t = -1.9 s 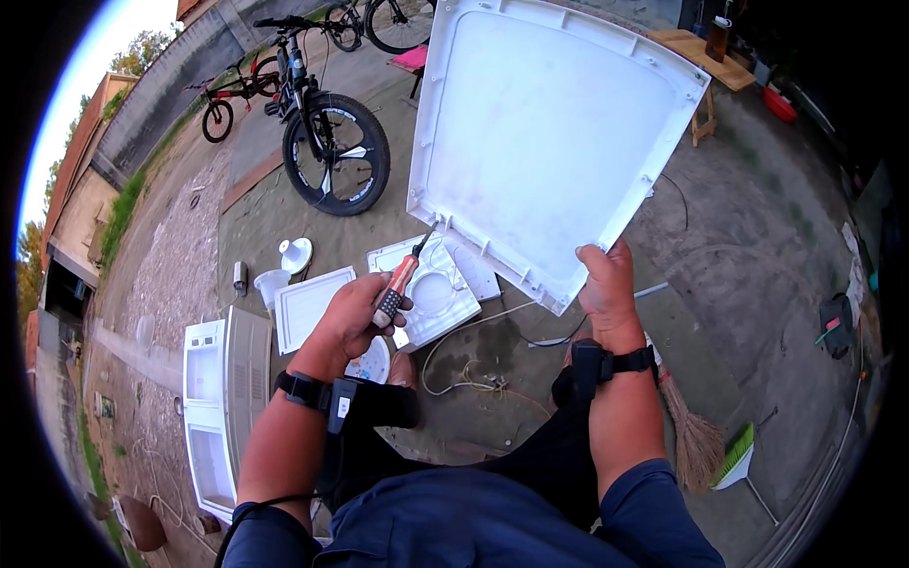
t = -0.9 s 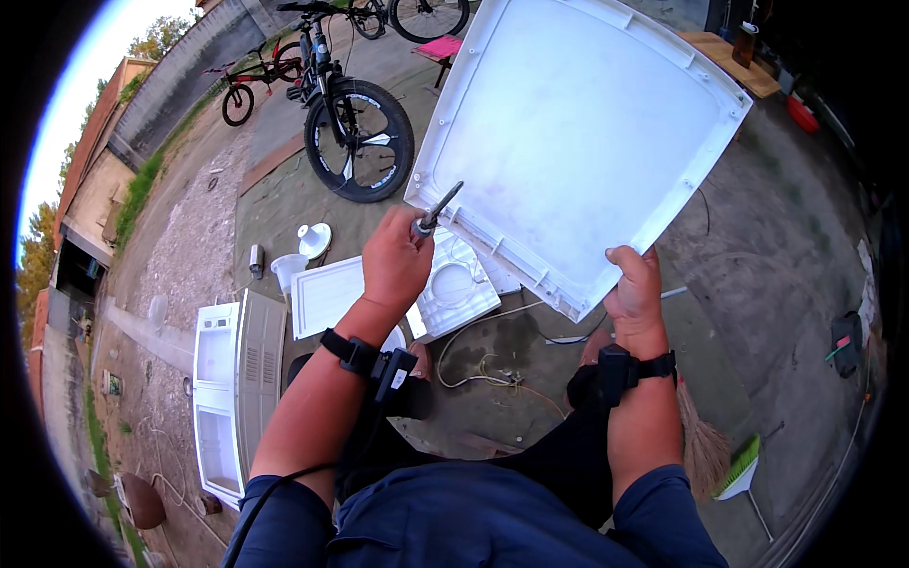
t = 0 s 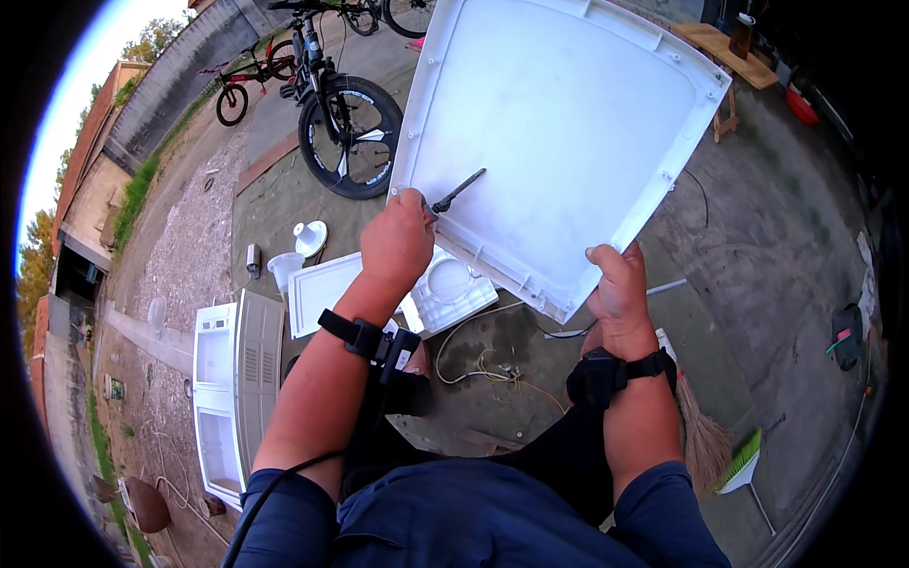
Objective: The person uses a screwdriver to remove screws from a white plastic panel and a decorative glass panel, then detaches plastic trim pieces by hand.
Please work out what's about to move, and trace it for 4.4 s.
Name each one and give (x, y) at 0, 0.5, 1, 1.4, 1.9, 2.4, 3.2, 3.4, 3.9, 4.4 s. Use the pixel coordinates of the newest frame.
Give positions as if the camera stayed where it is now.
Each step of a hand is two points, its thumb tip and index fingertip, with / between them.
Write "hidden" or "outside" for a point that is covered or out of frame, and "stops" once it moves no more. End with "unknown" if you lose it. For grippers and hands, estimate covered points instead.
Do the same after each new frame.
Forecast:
white-framed door panel with rose-patterned glass: (551, 142) (561, 144) (561, 147) (568, 146) (576, 148) (578, 148) (574, 148) (570, 146) (561, 144) (549, 145)
screwdriver with stars-and-stripes handle: (433, 212) (345, 244) (313, 273) (372, 302) (485, 316) (495, 310) (491, 313) (494, 321) (493, 330) (495, 333)
left hand: (423, 221)/(415, 208) (336, 252)/(331, 245) (327, 300)/(316, 281) (376, 336)/(371, 301) (458, 351)/(473, 319) (464, 339)/(488, 311) (478, 331)/(462, 298) (485, 335)/(471, 312) (491, 331)/(482, 324) (496, 329)/(494, 326)
right hand: (593, 253)/(588, 213) (597, 251)/(591, 213) (600, 246)/(595, 208) (605, 243)/(602, 205) (604, 238)/(603, 202) (603, 236)/(602, 200) (597, 236)/(596, 207) (595, 236)/(593, 209) (592, 236)/(589, 213) (587, 238)/(582, 217)

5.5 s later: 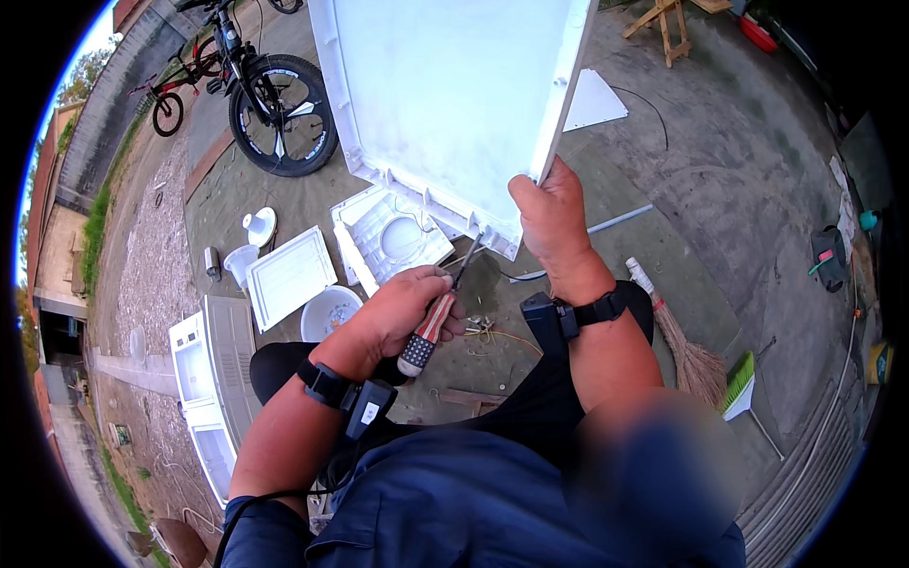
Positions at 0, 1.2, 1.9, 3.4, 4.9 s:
white-framed door panel with rose-patterned glass: (445, 85) (455, 86) (478, 88) (411, 101) (402, 126)
screwdriver with stars-and-stripes handle: (440, 307) (458, 239) (261, 282) (284, 268) (248, 250)
left hand: (447, 278)/(455, 291) (467, 241)/(453, 241) (269, 283)/(260, 282) (290, 238)/(284, 229) (277, 224)/(260, 219)
right hand: (512, 178)/(501, 156) (507, 181)/(498, 161) (529, 177)/(521, 140) (501, 192)/(481, 160) (508, 166)/(491, 148)

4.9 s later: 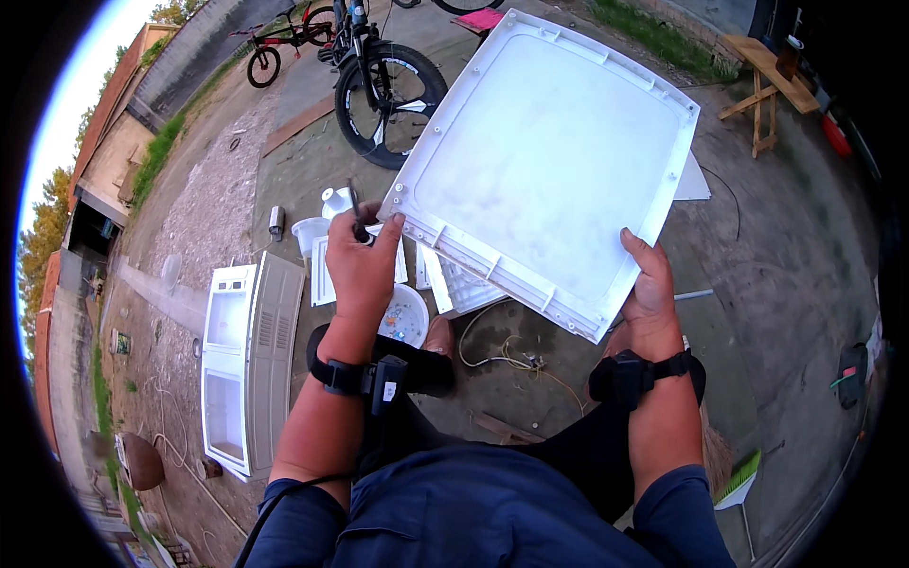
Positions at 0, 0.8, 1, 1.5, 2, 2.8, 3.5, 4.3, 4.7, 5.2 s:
white-framed door panel with rose-patterned glass: (547, 168) (550, 173) (548, 176) (553, 176) (555, 174) (529, 191) (523, 196) (568, 166) (568, 169) (560, 169)
screwdriver with stars-and-stripes handle: (359, 231) (437, 254) (432, 256) (437, 259) (439, 292) (458, 300) (460, 301) (452, 319) (468, 307) (470, 299)
left hand: (398, 217)/(379, 206) (450, 262)/(432, 258) (447, 262)/(429, 260) (446, 264)/(437, 257) (473, 297)/(497, 260) (470, 322)/(478, 287) (473, 329)/(475, 296) (456, 252)/(473, 264) (486, 258)/(471, 259) (485, 256)/(473, 250)
right hand: (626, 233)/(611, 210) (627, 234)/(618, 210) (625, 234)/(615, 211) (627, 234)/(617, 210) (627, 234)/(617, 209) (605, 239)/(593, 215) (597, 240)/(586, 217) (642, 230)/(632, 203) (643, 233)/(630, 205) (637, 231)/(619, 212)

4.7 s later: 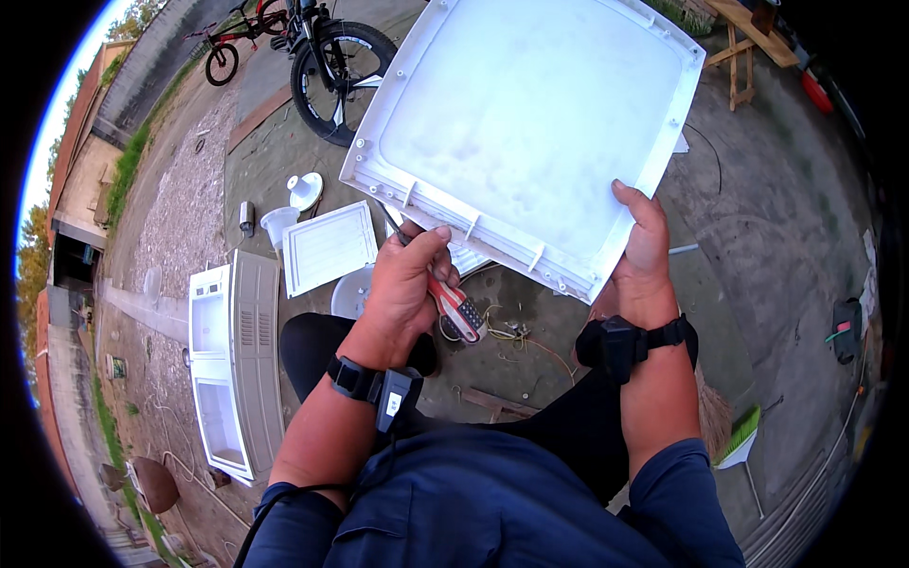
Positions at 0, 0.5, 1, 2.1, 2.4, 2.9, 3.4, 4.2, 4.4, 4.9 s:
white-framed door panel with rose-patterned glass: (528, 124) (521, 125) (525, 127) (528, 113) (534, 109) (536, 106) (526, 104) (499, 139) stops
screwdriver with stars-and-stripes handle: (433, 284) (434, 275) (430, 269) (362, 235) (353, 232) (344, 248) (337, 248) (361, 234) (370, 238) (371, 242)
left hand: (446, 228)/(431, 232) (445, 226)/(433, 221) (447, 223)/(436, 221) (358, 171)/(365, 167) (356, 160)/(365, 166) (365, 185)/(379, 187) (373, 208)/(376, 207) (389, 235)/(383, 223) (396, 242)/(389, 233) (394, 248)/(389, 233)
right hand: (618, 187)/(601, 159) (612, 186)/(591, 168) (609, 186)/(597, 168) (625, 186)/(610, 160) (628, 186)/(616, 158) (635, 189)/(624, 159) (632, 191)/(619, 161) (613, 169)/(617, 150) (615, 169)/(620, 155) (617, 164)/(618, 159)

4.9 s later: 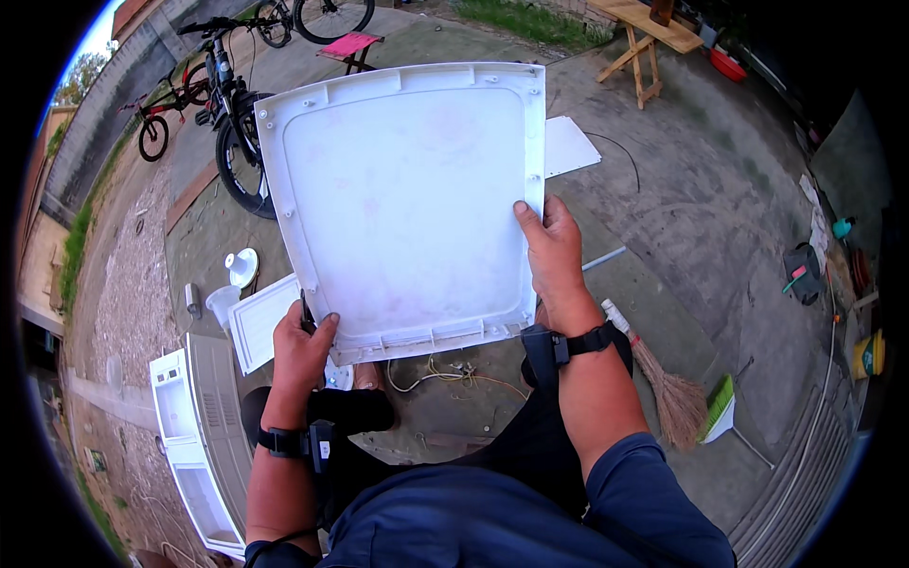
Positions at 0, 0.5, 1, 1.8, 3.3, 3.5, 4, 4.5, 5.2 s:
white-framed door panel with rose-patterned glass: (406, 209) (409, 217) (460, 217) (412, 294) (358, 262) (363, 262) (369, 256) (367, 275) (378, 236)
screwdriver with stars-and-stripes handle: (307, 319) (312, 323) (257, 298) (320, 368) (320, 368) hidden hidden hidden hidden
left hand: (330, 320)/(322, 307) (337, 320)/(328, 310) (274, 290)/(271, 296) (297, 366)/(294, 368) (353, 364)/(355, 327) (341, 373)/(350, 334) (344, 381)/(357, 341) (372, 396)/(386, 348) (266, 312)/(296, 295)
right hand: (518, 203)/(520, 196) (543, 195)/(528, 191) (545, 199)/(545, 192) (458, 280)/(438, 267) (449, 281)/(442, 273) (448, 289)/(439, 272) (453, 300)/(445, 274) (461, 280)/(444, 264) (520, 282)/(509, 247)

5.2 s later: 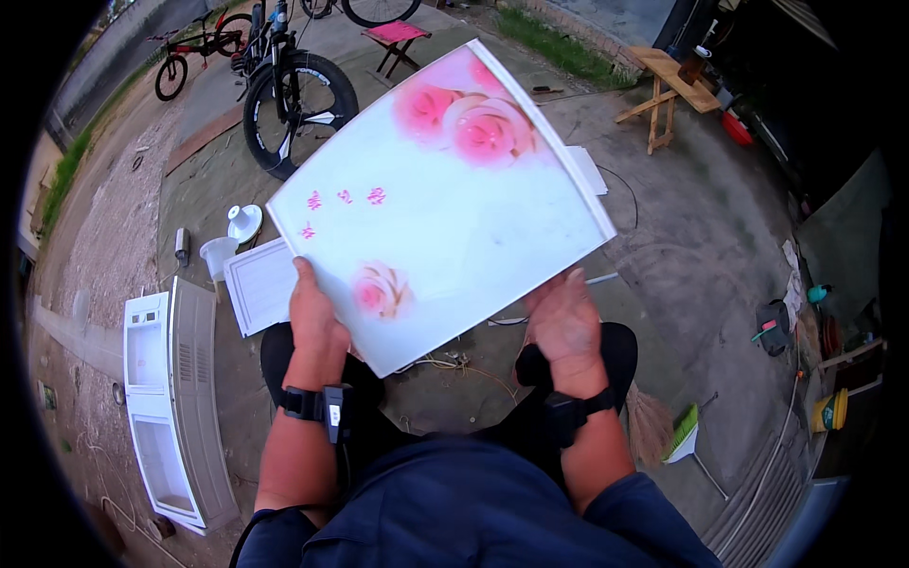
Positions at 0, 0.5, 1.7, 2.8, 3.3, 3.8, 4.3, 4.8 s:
white-framed door panel with rose-patterned glass: (433, 210) (425, 228) (417, 256) (417, 264) stops
left hand: (300, 260)/(331, 251) (287, 261)/(317, 256) (279, 244)/(287, 224) (353, 235)/(335, 223) (323, 228)/(314, 221) (318, 230)/(312, 224) (336, 230)/(324, 222) (317, 233)/(316, 230)
right hand: (570, 272)/(558, 243) (556, 238)/(571, 234) (563, 283)/(544, 253) (530, 256)/(536, 263) (544, 260)/(524, 256) (527, 282)/(517, 268) (520, 268)/(526, 264) (524, 271)/(514, 259)

